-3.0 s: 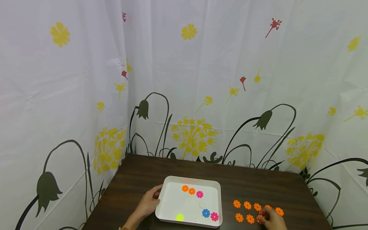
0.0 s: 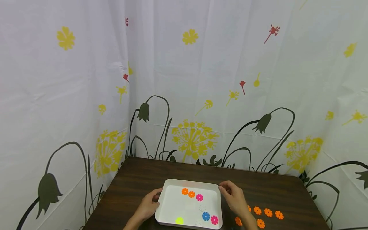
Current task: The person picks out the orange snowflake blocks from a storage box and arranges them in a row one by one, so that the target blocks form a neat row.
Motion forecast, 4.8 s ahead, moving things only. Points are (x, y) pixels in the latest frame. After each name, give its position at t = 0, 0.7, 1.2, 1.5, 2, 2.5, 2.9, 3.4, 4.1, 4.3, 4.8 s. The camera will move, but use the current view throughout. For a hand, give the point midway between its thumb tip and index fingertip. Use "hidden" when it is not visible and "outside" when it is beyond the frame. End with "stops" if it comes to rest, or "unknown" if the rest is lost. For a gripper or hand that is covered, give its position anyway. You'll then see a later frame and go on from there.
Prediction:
right hand: (211, 185) (199, 184) (193, 183) (188, 182) (185, 185) (184, 188) (184, 190) (184, 193) stops

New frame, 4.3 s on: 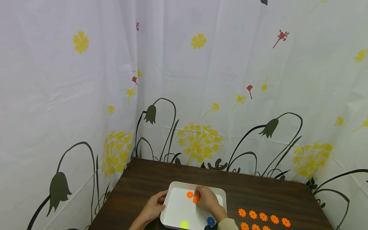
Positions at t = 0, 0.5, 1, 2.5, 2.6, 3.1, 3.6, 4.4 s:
orange snowflake block: (196, 199) (199, 198) (200, 192) (220, 194) (221, 194) (223, 194) (229, 196) (237, 199)
right hand: (189, 198) (189, 198) (190, 193) (209, 191) (211, 191) (213, 191) (219, 192) (227, 194)

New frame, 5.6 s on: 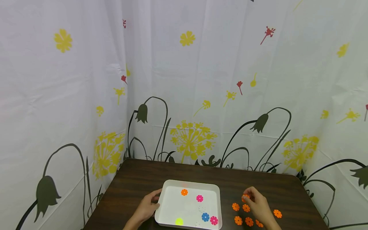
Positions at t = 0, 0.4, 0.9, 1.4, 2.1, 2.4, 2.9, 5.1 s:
orange snowflake block: (246, 198) (249, 201) (254, 204) (259, 207) (267, 211) (270, 214) (271, 219) (270, 223)
right hand: (235, 194) (238, 196) (243, 200) (247, 204) (254, 206) (259, 209) (260, 214) (260, 216)

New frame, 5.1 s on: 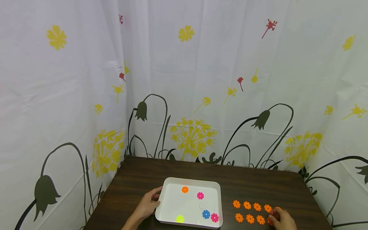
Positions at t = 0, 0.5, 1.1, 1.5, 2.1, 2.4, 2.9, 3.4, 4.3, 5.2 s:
right hand: (261, 214) (255, 203) (231, 193) (228, 189) (224, 185) (221, 184) (215, 182) (208, 182) (201, 181) (188, 180)

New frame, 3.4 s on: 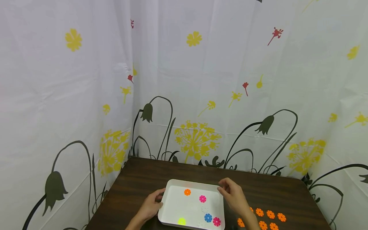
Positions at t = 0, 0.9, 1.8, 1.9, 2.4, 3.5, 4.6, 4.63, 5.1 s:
right hand: (211, 185) (204, 184) (191, 182) (190, 182) (186, 183) (180, 187) (179, 191) (179, 191) (182, 196)

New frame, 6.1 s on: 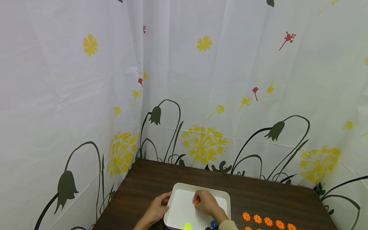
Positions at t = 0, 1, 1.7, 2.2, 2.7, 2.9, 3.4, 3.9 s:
orange snowflake block: (197, 201) (200, 195) (207, 194) (213, 193) (223, 193) (227, 193) (235, 194) (244, 197)
right hand: (189, 202) (189, 195) (196, 193) (203, 191) (212, 190) (217, 190) (224, 190) (234, 193)

